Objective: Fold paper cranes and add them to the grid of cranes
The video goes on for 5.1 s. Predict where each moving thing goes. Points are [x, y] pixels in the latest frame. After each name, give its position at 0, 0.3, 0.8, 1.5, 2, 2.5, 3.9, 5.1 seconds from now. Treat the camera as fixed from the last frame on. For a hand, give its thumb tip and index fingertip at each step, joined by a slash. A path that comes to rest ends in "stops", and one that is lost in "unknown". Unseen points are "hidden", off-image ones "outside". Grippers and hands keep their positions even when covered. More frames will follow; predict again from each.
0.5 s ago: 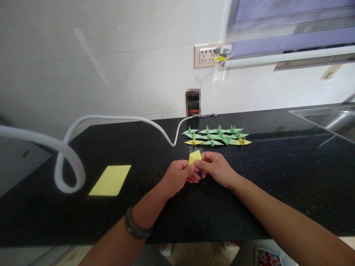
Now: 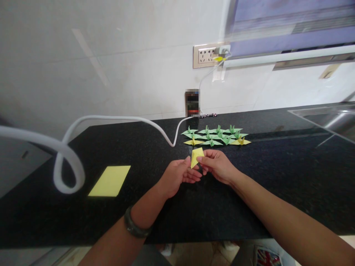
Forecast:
left hand: [192, 160]/[200, 169] [195, 163]/[198, 169] [195, 165]/[197, 170] [196, 164]/[195, 165] [192, 162]/[190, 160] [193, 164]/[185, 158] [192, 162]/[191, 161] [191, 160]/[186, 154]
right hand: [198, 159]/[200, 163] [198, 159]/[201, 162] [197, 160]/[198, 162] [198, 159]/[199, 163] [195, 163]/[196, 158] [196, 165]/[189, 156] [195, 165]/[191, 164] [197, 162]/[199, 156]

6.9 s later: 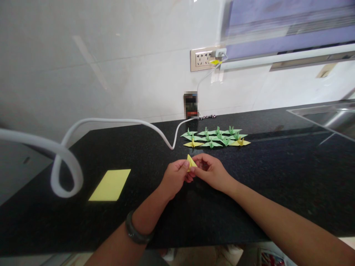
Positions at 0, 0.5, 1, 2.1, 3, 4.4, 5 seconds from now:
left hand: [191, 162]/[195, 168] [189, 160]/[192, 163] [195, 167]/[191, 158] [192, 162]/[194, 166] [183, 156]/[190, 162] [186, 158]/[190, 162] [186, 159]/[190, 163]
right hand: [193, 168]/[191, 162] [196, 165]/[191, 162] [197, 160]/[197, 162] stops

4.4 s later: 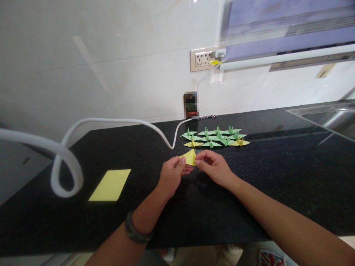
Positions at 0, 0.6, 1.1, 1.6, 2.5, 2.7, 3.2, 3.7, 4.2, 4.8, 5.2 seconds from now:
left hand: [186, 158]/[190, 162] [186, 159]/[190, 163] [188, 162]/[191, 163] [193, 168]/[193, 164] [191, 165]/[190, 160] [195, 167]/[195, 163] [194, 164]/[193, 164] [195, 166]/[196, 165] [195, 168]/[196, 167] [186, 159]/[194, 160] [186, 159]/[193, 160]
right hand: [197, 162]/[196, 161] [197, 162]/[197, 161] [197, 162]/[197, 160] [202, 162]/[199, 159] [198, 165]/[195, 163] [197, 165]/[193, 164] [197, 167]/[191, 166] [197, 165]/[192, 163] [195, 168]/[189, 166] [195, 166]/[188, 162] [197, 170]/[186, 163]

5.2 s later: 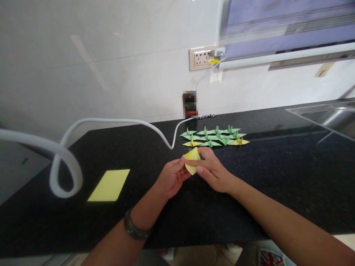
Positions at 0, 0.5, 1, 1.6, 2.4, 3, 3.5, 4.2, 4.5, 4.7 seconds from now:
partly folded yellow origami paper: [192, 160] [192, 164] [194, 168] [195, 169] [189, 161] [187, 160] [192, 164] stops
left hand: [185, 159]/[192, 160] [188, 162]/[193, 162] [193, 167]/[195, 167] [194, 166]/[197, 169] [187, 161]/[191, 160] [185, 158]/[187, 160] [191, 165]/[192, 163] [193, 166]/[195, 160] stops
right hand: [196, 170]/[186, 162] [196, 165]/[192, 166] [197, 162]/[193, 156] [197, 160]/[193, 154] [191, 170]/[191, 158] [196, 161]/[198, 164] [195, 163]/[195, 167] [194, 162]/[192, 165] [195, 160]/[195, 163] [195, 161]/[195, 163]

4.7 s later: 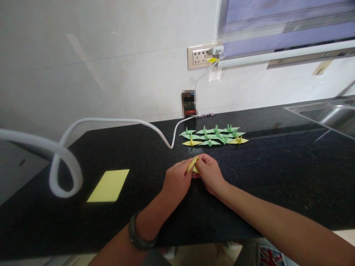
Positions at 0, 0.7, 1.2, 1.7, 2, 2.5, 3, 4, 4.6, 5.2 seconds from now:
partly folded yellow origami paper: [193, 164] [187, 159] [186, 161] [188, 164] [188, 167] [192, 174] [194, 177] stops
left hand: [191, 167]/[196, 159] [186, 161]/[189, 163] [186, 161]/[191, 162] [188, 161]/[193, 165] [189, 162]/[191, 168] [194, 168]/[195, 175] [197, 172]/[199, 178] [190, 163]/[192, 165] stops
right hand: [195, 161]/[194, 162] [195, 159]/[195, 160] [192, 166]/[190, 169] [191, 169]/[191, 173] [194, 164]/[194, 170] [195, 161]/[194, 161] [195, 162]/[195, 164] stops

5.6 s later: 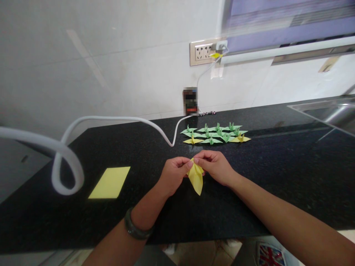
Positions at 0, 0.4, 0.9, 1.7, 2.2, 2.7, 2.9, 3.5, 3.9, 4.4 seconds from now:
partly folded yellow origami paper: [196, 175] [194, 175] [194, 175] [195, 176] [194, 174] [193, 171] [193, 168] [190, 155] [189, 154] [193, 159]
left hand: [194, 162]/[195, 165] [193, 162]/[194, 165] [192, 161]/[194, 165] [193, 162]/[195, 167] [196, 165]/[197, 167] [196, 169]/[197, 169] [195, 169]/[196, 168] [178, 151]/[184, 149] [191, 158]/[193, 158] [195, 162]/[192, 167]
right hand: [195, 161]/[193, 162] [195, 161]/[193, 163] [196, 161]/[192, 161] [195, 161]/[194, 162] [196, 159]/[195, 161] [196, 159]/[198, 162] [197, 158]/[198, 160] [197, 158]/[201, 164] [192, 161]/[196, 168] [196, 159]/[196, 158]

